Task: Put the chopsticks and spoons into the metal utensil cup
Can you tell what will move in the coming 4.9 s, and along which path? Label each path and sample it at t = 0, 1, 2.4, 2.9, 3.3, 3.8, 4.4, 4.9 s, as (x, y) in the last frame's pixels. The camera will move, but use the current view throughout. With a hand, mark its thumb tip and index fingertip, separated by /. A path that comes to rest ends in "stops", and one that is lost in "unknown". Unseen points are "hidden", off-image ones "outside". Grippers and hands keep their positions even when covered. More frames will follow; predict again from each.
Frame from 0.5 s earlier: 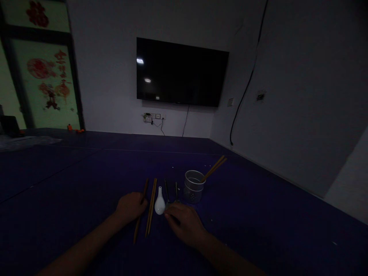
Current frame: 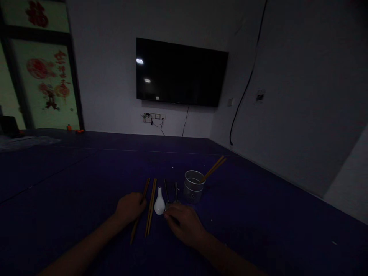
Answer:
pair of wooden chopsticks: (141, 209) (143, 204) (201, 189) (228, 178) (231, 176) (214, 173) stops
left hand: (145, 199)/(141, 207) (150, 191)/(148, 203) (150, 189)/(145, 204) (150, 194)/(145, 208) (149, 195)/(145, 209) stops
right hand: (167, 216)/(162, 219) (166, 216)/(162, 221) (201, 187)/(192, 187) (216, 174)/(209, 177) (220, 172)/(214, 174) (207, 173)/(204, 178) (206, 173)/(204, 177) (209, 175)/(207, 173)

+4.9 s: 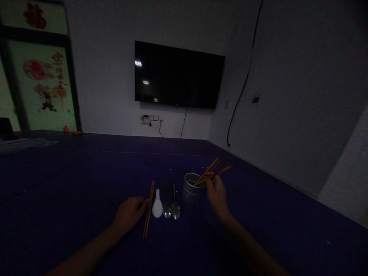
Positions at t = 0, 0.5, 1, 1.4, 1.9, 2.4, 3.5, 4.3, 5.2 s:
right hand: (207, 177)/(205, 175) (204, 176)/(200, 179) (202, 178)/(204, 177) (207, 177)/(217, 170) (194, 191)/(195, 190) (164, 221)/(168, 226) (164, 222)/(169, 228) (161, 225)/(167, 229) (162, 226)/(167, 230)

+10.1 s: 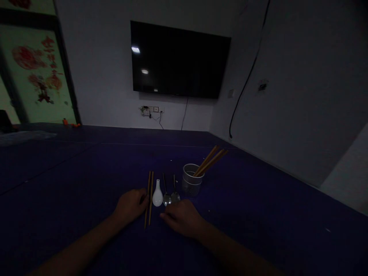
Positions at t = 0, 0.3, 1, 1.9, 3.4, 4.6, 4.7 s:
left hand: (148, 196)/(144, 203) (150, 197)/(144, 204) (149, 199)/(144, 204) (145, 200)/(142, 203) (149, 197)/(147, 203) (154, 204)/(152, 207) (154, 204)/(152, 208)

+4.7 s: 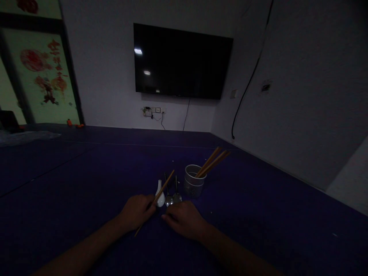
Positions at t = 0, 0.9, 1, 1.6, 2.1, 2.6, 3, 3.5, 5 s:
pair of wooden chopsticks: (156, 200) (156, 200) (156, 200) (156, 200) (157, 200) (156, 200) (154, 195) (150, 196) (228, 168)
left hand: (156, 205)/(154, 208) (156, 205)/(153, 210) (156, 205)/(153, 210) (157, 205)/(154, 209) (156, 205)/(153, 209) (156, 204)/(154, 209) (155, 199)/(154, 205) (151, 199)/(148, 206) (154, 195)/(154, 199)
right hand: (164, 218)/(169, 220) (164, 218)/(168, 220) (164, 218)/(168, 220) (164, 219)/(167, 219) (165, 219)/(168, 219) (164, 218)/(168, 220) (164, 219)/(168, 220) (164, 218)/(167, 220) (217, 165)/(211, 170)

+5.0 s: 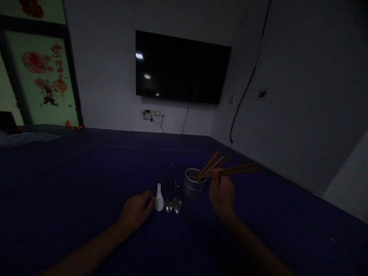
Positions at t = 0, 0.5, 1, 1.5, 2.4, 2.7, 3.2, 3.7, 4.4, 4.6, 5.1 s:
pair of wooden chopsticks: (227, 172) (211, 172) stops
left hand: (153, 198)/(153, 203) (154, 202)/(153, 207) (155, 202)/(153, 209) (157, 203)/(155, 204) (158, 208)/(160, 195) stops
right hand: (216, 169)/(210, 174) (200, 176)/(199, 183) (203, 175)/(217, 171) (189, 196)/(190, 188) (164, 221)/(166, 225) (163, 222)/(166, 226) stops

